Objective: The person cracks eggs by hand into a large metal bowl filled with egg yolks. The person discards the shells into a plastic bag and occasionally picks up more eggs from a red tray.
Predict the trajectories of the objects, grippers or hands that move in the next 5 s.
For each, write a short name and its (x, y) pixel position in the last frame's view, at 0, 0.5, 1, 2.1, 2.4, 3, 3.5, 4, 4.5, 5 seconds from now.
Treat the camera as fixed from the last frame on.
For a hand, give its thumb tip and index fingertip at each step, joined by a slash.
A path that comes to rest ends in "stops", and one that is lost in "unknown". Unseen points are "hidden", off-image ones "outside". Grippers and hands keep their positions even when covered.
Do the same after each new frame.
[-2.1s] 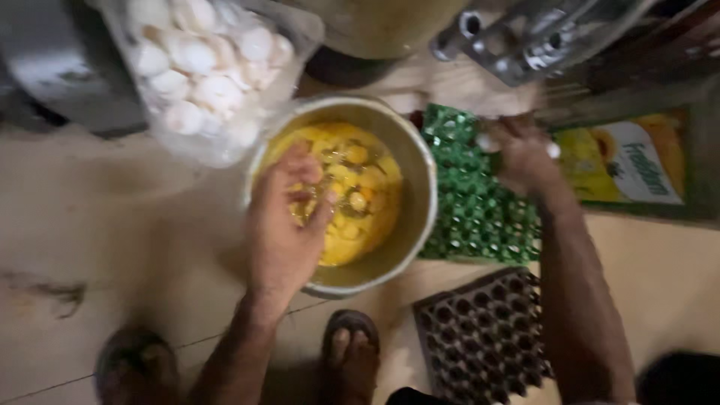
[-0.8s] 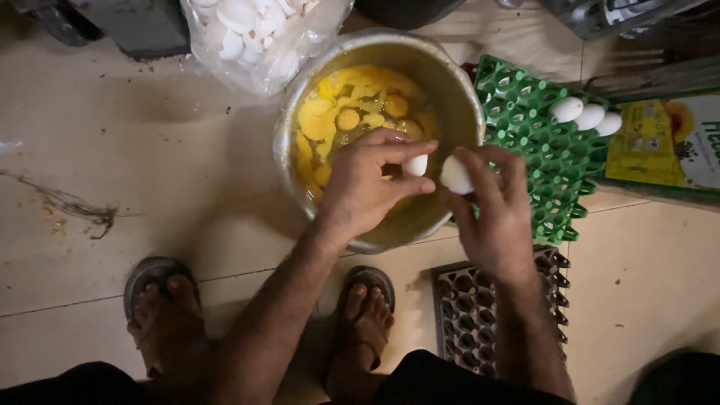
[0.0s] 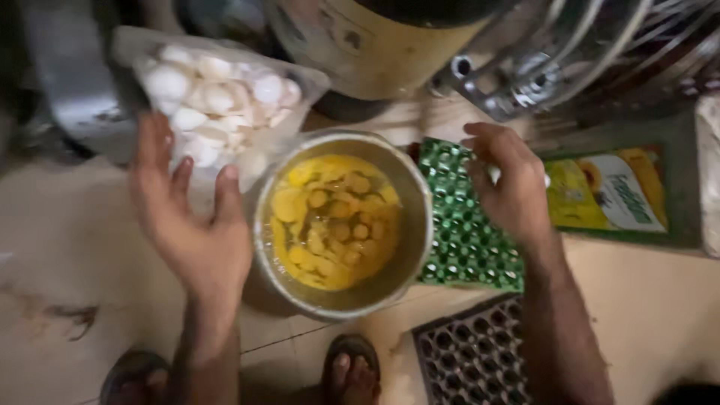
white egg: (479, 230) (477, 245) (383, 270) hidden hidden hidden hidden hidden hidden hidden
white egg: (517, 196) (517, 196) (517, 196) (517, 196) (517, 196) (517, 196) (481, 250) (393, 283) (386, 261) (335, 207)
white egg: (528, 202) (528, 202) (528, 202) hidden hidden (557, 219) (526, 236) (484, 260) (426, 292) (391, 271)
left hand: (236, 173)/(160, 124) (384, 254)/(384, 242) (390, 283)/(390, 247) (253, 201)/(210, 140) (353, 256)/(360, 218) (359, 263)/(358, 234) (374, 270)/(371, 250) (392, 299)/(398, 262) (374, 284)/(373, 240) (322, 208)/(248, 121)
right hand: (472, 167)/(474, 135) (476, 249)/(465, 232) (392, 282)/(396, 250) (508, 185)/(507, 170) (534, 186)/(538, 181) (559, 190)/(554, 184) (475, 259)/(476, 240) (390, 297)/(401, 264) (395, 284)/(410, 246) (371, 235)/(377, 218)

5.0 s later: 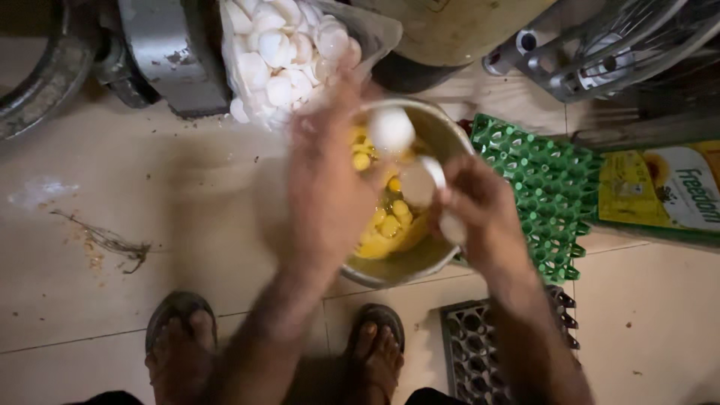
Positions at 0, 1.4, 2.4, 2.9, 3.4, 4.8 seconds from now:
green egg tray: (531, 197) (531, 197) (531, 197) (531, 197) (539, 192) (522, 372)
white egg: (452, 227) (431, 223) (425, 216) (418, 237) hidden hidden
left hand: (392, 155)/(336, 51) (433, 240)/(437, 201) (424, 241)/(424, 191) (408, 269)/(418, 214) (314, 157)/(296, 86) (421, 232)/(432, 189)
right hand: (436, 189)/(441, 173) (432, 239)/(440, 203) (444, 232)/(447, 199) (433, 238)/(446, 230) (587, 191)/(588, 182) (578, 305)/(603, 292)

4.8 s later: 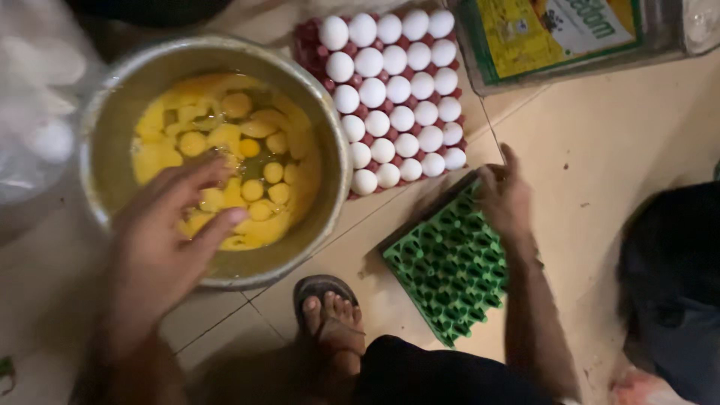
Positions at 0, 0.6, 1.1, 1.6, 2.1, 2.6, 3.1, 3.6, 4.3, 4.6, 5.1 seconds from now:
green egg tray: (456, 261) (421, 278) stops
white egg: (454, 159) (347, 215) (278, 203) (257, 204) hidden hidden hidden hidden hidden hidden hidden
white egg: (433, 165) (433, 165) (433, 165) (433, 165) (401, 180) (362, 198) (290, 209) (270, 197) hidden hidden hidden
left hand: (242, 212)/(228, 154) (296, 180)/(308, 173) (286, 224)/(273, 175) (239, 227)/(189, 157) (150, 203)/(67, 169) (302, 186)/(294, 170) (297, 230)/(284, 181) (251, 225)/(215, 158) (267, 198)/(252, 158) (305, 196)/(292, 171) (299, 197)/(290, 175)
right hand: (484, 176)/(503, 153) (332, 232)/(343, 196) (279, 220)/(258, 183) (275, 171)/(284, 176) (414, 151)/(446, 126) (355, 212)/(362, 176) (290, 226)/(277, 187) (277, 192)/(295, 167) (399, 163)/(405, 139) (377, 170)/(389, 158) (376, 142)/(390, 121)

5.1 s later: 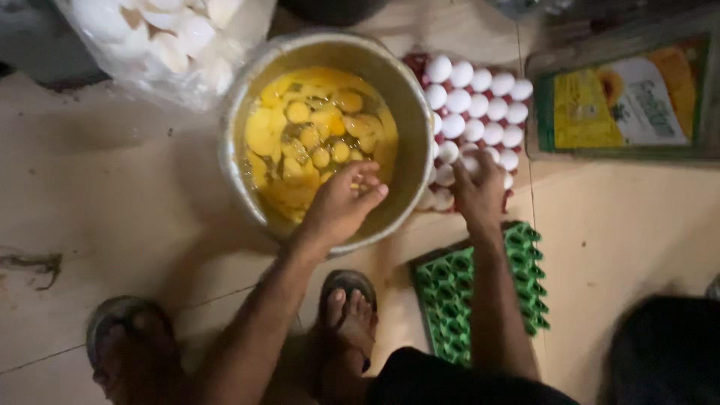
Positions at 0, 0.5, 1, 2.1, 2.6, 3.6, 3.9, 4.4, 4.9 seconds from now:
white egg: hidden (403, 195) (391, 177) hidden hidden hidden hidden hidden hidden
white egg: (443, 199) (443, 199) (443, 199) (443, 199) (450, 198) (396, 159) (381, 154) hidden hidden
white egg: (424, 199) (424, 199) (424, 199) (424, 199) (424, 199) hidden hidden hidden (426, 218)
left hand: (384, 187)/(378, 166) (408, 206)/(413, 178) (397, 190)/(396, 150) (209, 114)/(137, 40) (381, 183)/(379, 157) (380, 178)/(377, 125) (370, 156)/(360, 95) (329, 136)/(327, 92) (402, 179)/(409, 180)
right hand: (459, 163)/(475, 149) (394, 210)/(409, 176) (392, 187)/(399, 151) (444, 156)/(477, 130) (454, 192)/(463, 176) (414, 183)/(426, 150) (394, 173)/(408, 153) (423, 193)/(450, 164) (412, 223)/(428, 193)

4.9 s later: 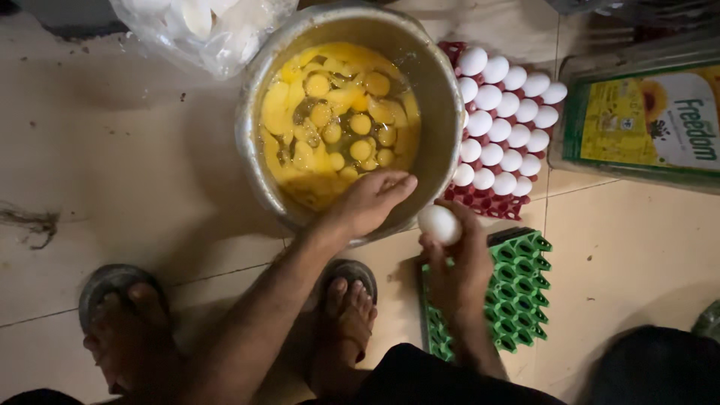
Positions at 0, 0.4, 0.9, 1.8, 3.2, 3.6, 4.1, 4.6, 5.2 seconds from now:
white egg: (440, 224) (407, 188) (399, 180) hidden hidden hidden hidden hidden hidden
white egg: (522, 187) (522, 187) (522, 187) (522, 183) (398, 190) (407, 181) hidden hidden hidden
white egg: (505, 183) (505, 183) (505, 183) (505, 183) (505, 183) (505, 183) (505, 183) (498, 181) (424, 199)
left hand: (418, 180)/(424, 181) (414, 206)/(416, 165) (392, 197)/(400, 154) (402, 192)/(407, 156) (420, 198)/(417, 146) (398, 189)/(398, 133) (238, 49)/outside (409, 177)/(404, 146) (421, 213)/(429, 177)
right hand: (424, 227)/(445, 197) (409, 201)/(423, 165) (414, 192)/(424, 178) (517, 172)/(539, 154) (412, 189)/(417, 153) (432, 195)/(448, 171) (531, 110)/(522, 82) (496, 168)/(519, 151) (415, 210)/(437, 173)

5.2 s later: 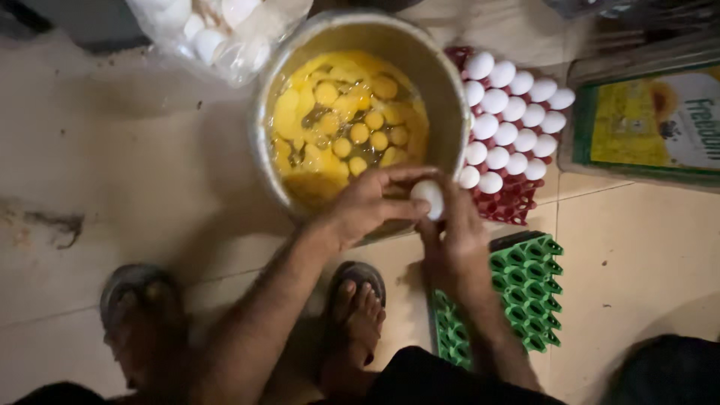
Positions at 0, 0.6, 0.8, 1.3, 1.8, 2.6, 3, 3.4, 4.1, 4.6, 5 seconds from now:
white egg: (426, 199) (414, 170) (406, 162) hidden hidden hidden hidden hidden hidden hidden hidden
white egg: (491, 182) (491, 182) (491, 182) (491, 182) (490, 193) (409, 174) (409, 175) hidden hidden hidden hidden
white egg: (468, 177) (468, 177) (468, 177) (468, 177) (468, 177) (468, 177) (468, 177) (468, 177) (411, 208) (423, 185) (422, 178)
left hand: (424, 212)/(430, 178) (404, 193)/(412, 142) (397, 183)/(405, 132) (321, 103)/(293, 34) (410, 162)/(399, 133) (410, 193)/(404, 140) (399, 188)/(388, 126) (265, 85)/outside (415, 190)/(416, 180) (422, 198)/(424, 159) (411, 196)/(412, 139)
right hand: (418, 210)/(438, 173) (418, 195)/(428, 157) (410, 193)/(418, 161) (516, 137)/(525, 120) (482, 195)/(493, 179) (427, 187)/(440, 152) (450, 160)/(444, 162) (499, 131)/(523, 106) (404, 216)/(422, 185) (425, 198)/(441, 164) (438, 201)/(441, 170)

